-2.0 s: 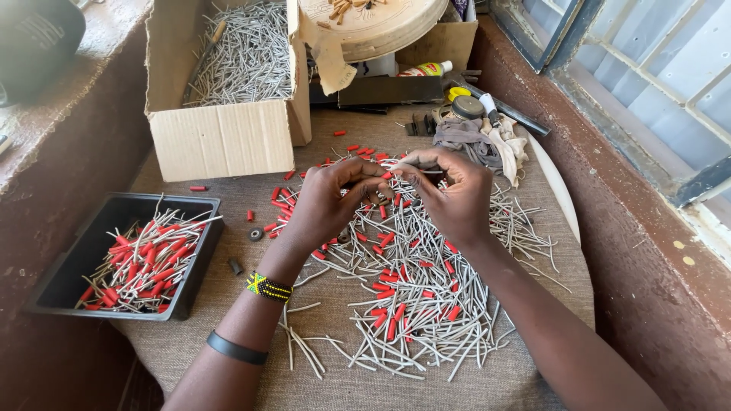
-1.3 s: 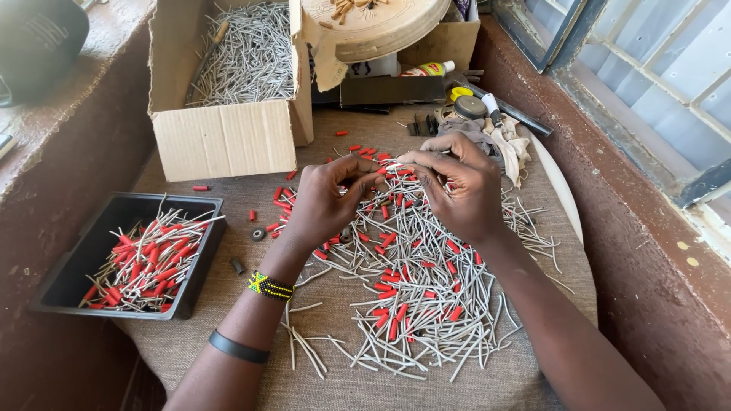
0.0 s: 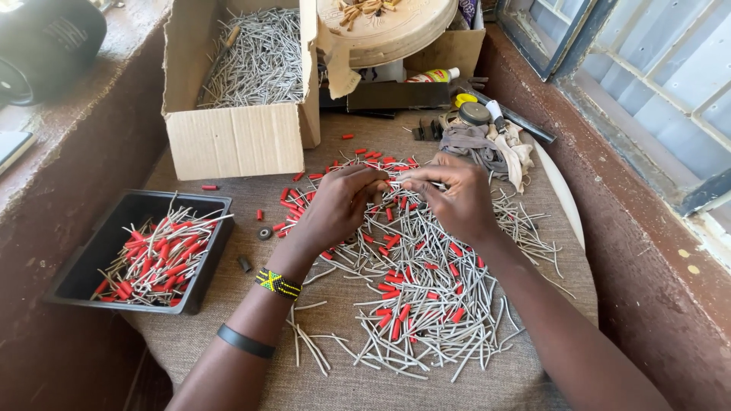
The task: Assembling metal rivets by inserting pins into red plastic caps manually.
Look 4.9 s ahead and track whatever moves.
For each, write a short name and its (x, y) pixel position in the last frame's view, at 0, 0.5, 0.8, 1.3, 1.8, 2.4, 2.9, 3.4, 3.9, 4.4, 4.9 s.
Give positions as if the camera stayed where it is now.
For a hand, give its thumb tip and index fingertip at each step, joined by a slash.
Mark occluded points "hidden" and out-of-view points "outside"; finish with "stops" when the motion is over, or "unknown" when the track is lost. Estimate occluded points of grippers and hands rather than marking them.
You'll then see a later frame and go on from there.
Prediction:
grey metal pin: (399, 182) (392, 187) (395, 187) (402, 160) (239, 203) hidden hidden hidden hidden hidden hidden
left hand: (380, 184)/(392, 188) (383, 187)/(381, 194) (384, 185)/(381, 195) (369, 168)/(371, 185) (201, 222)/(203, 208) (175, 211)/(214, 197) (347, 200)/(366, 197) (353, 205)/(363, 191) (352, 183)/(354, 168) (355, 206)/(351, 203) (351, 202)/(356, 199)
right hand: (408, 179)/(400, 175) (403, 184)/(399, 178) (405, 183)/(399, 181) (425, 165)/(412, 149) (436, 149)/(429, 177) (437, 155)/(437, 191) (412, 240)/(406, 202) (379, 231)/(380, 225) (380, 229)/(384, 227) (397, 201)/(386, 191) (394, 207)/(386, 195)

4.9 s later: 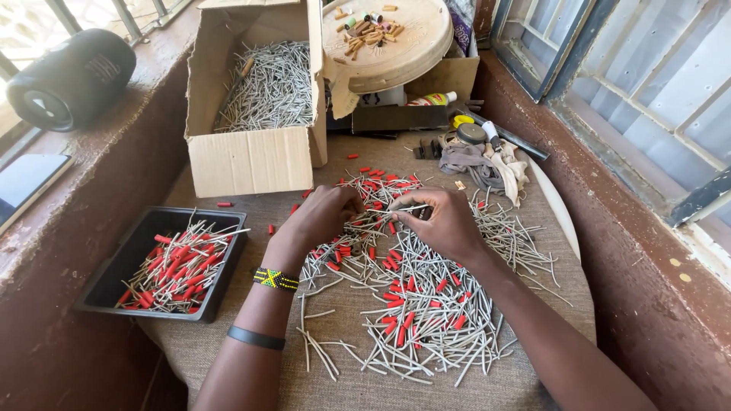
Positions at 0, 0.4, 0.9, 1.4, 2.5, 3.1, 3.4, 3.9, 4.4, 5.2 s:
grey metal pin: (409, 208) (408, 206) (419, 202) (423, 198) (408, 182) (402, 188) (398, 191) (402, 190) (402, 189) (403, 183)
left hand: (355, 216)/(359, 214) (344, 219)/(351, 216) (372, 199)/(378, 189) (384, 195)/(389, 185) (388, 188)/(388, 175) (382, 185)/(382, 171) (385, 190)/(384, 176) (390, 189)/(388, 177) (391, 190)/(382, 175) (384, 189)/(392, 165)
right hand: (395, 220)/(388, 209) (394, 216)/(388, 206) (398, 202)/(395, 199) (404, 197)/(402, 192) (421, 180)/(416, 177) (411, 186)/(407, 193) (410, 192)/(406, 208) (406, 191)/(405, 217) (417, 191)/(412, 187) (409, 203)/(401, 176)

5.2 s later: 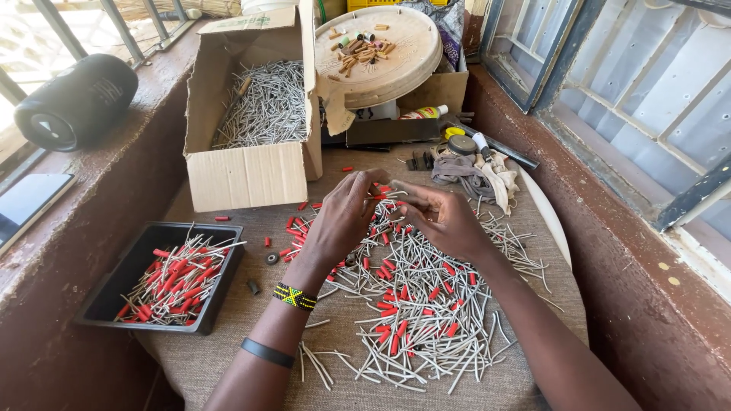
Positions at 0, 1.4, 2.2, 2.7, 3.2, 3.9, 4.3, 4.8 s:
grey metal pin: (395, 194) (182, 231) hidden hidden hidden hidden hidden hidden
left hand: (378, 201)/(385, 177) (173, 250)/(184, 222) (357, 215)/(372, 216) (379, 205)/(383, 196) (391, 216)/(397, 207) (379, 209)/(380, 198) (373, 191)/(376, 186) (378, 187)/(378, 178)
right hand: (402, 213)/(394, 187) (405, 200)/(395, 203) (418, 193)/(411, 194) (413, 230)/(415, 203) (429, 213)/(423, 198) (415, 256)/(416, 237) (421, 216)/(416, 209) (418, 207)/(410, 198)

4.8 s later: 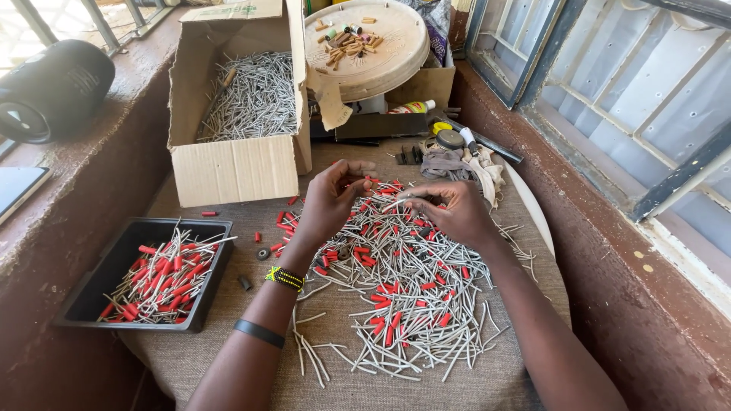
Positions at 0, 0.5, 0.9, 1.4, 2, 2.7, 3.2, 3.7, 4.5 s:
red plastic cap: (368, 184) (379, 180) (386, 180) (385, 177) (393, 182) (381, 174) (385, 179) (385, 181) (346, 167)
grey metal pin: (396, 204) (398, 177) (403, 177) (405, 175) (401, 174) (401, 177) (400, 183) (399, 184) (361, 173)
left hand: (370, 180)/(370, 172) (379, 177)/(372, 163) (383, 178)/(374, 164) (380, 175)/(370, 162) (390, 183)/(380, 174) (375, 174)/(365, 168) (380, 179)/(372, 170) (384, 183)/(376, 170) (357, 174)/(346, 149)
right hand: (410, 201)/(402, 192) (416, 183)/(411, 179) (417, 181)/(414, 173) (421, 182)/(421, 175) (421, 178)/(414, 181) (422, 175)/(417, 175) (426, 179)/(418, 179) (418, 181)/(412, 179) (435, 170)/(410, 198)

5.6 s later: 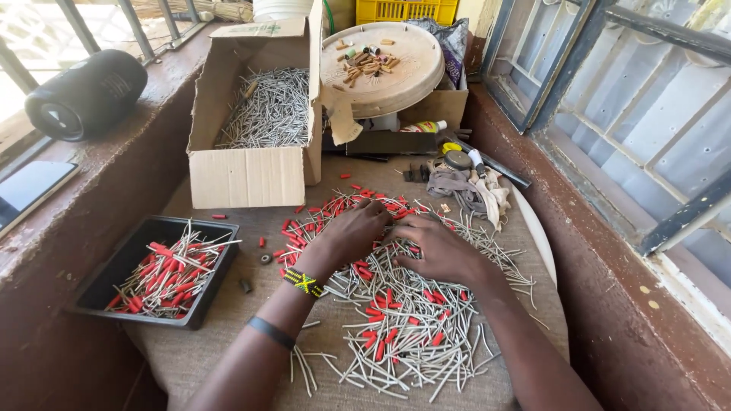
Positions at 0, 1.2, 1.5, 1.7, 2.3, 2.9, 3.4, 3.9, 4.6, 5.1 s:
left hand: (366, 240)/(385, 225) (347, 219)/(364, 226) (371, 243)/(368, 245) (375, 244)/(367, 241) (372, 233)/(367, 230) (380, 229)/(376, 217) (379, 223)/(376, 212) (375, 205)/(374, 196) (363, 193)/(370, 187) (365, 195)/(369, 193)
right hand: (395, 261)/(386, 239) (389, 243)/(382, 229) (399, 242)/(383, 231) (391, 243)/(383, 236) (395, 240)/(394, 240) (388, 234)/(386, 225) (391, 247)/(388, 238) (402, 220)/(394, 214) (407, 216)/(404, 207) (413, 214)/(408, 203)

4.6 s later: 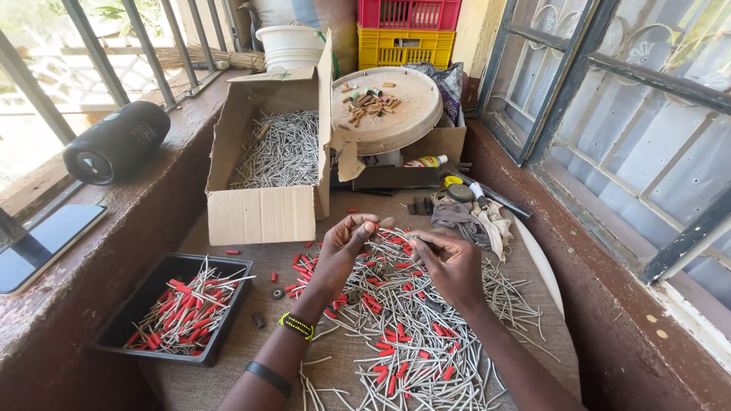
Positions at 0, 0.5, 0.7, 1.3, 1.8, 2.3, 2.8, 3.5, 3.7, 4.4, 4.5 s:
grey metal pin: (393, 232) (394, 231) (393, 235) (395, 234) (388, 233) (378, 228) (384, 229) (388, 231) (388, 231) (382, 222) (378, 224)
grey metal pin: hidden hidden hidden hidden hidden (410, 228) (403, 244) stops
left hand: (373, 225)/(379, 220) (374, 227)/(378, 225) (378, 225)/(383, 227) (385, 232)/(388, 227) (399, 238)/(402, 241) (378, 227)/(384, 225) (382, 228)/(392, 227) (389, 232)/(397, 236) (390, 234)/(395, 236) (390, 225)/(395, 225) (380, 219)/(387, 219)
right hand: (415, 246)/(412, 238) (420, 244)/(416, 234) (413, 247)/(404, 237) (412, 250)/(406, 242) (414, 244)/(413, 236) (426, 235)/(425, 229) (416, 247)/(414, 242) (407, 248)/(404, 246) (409, 250)/(405, 250) (403, 238)/(400, 243) (408, 236)/(401, 241)

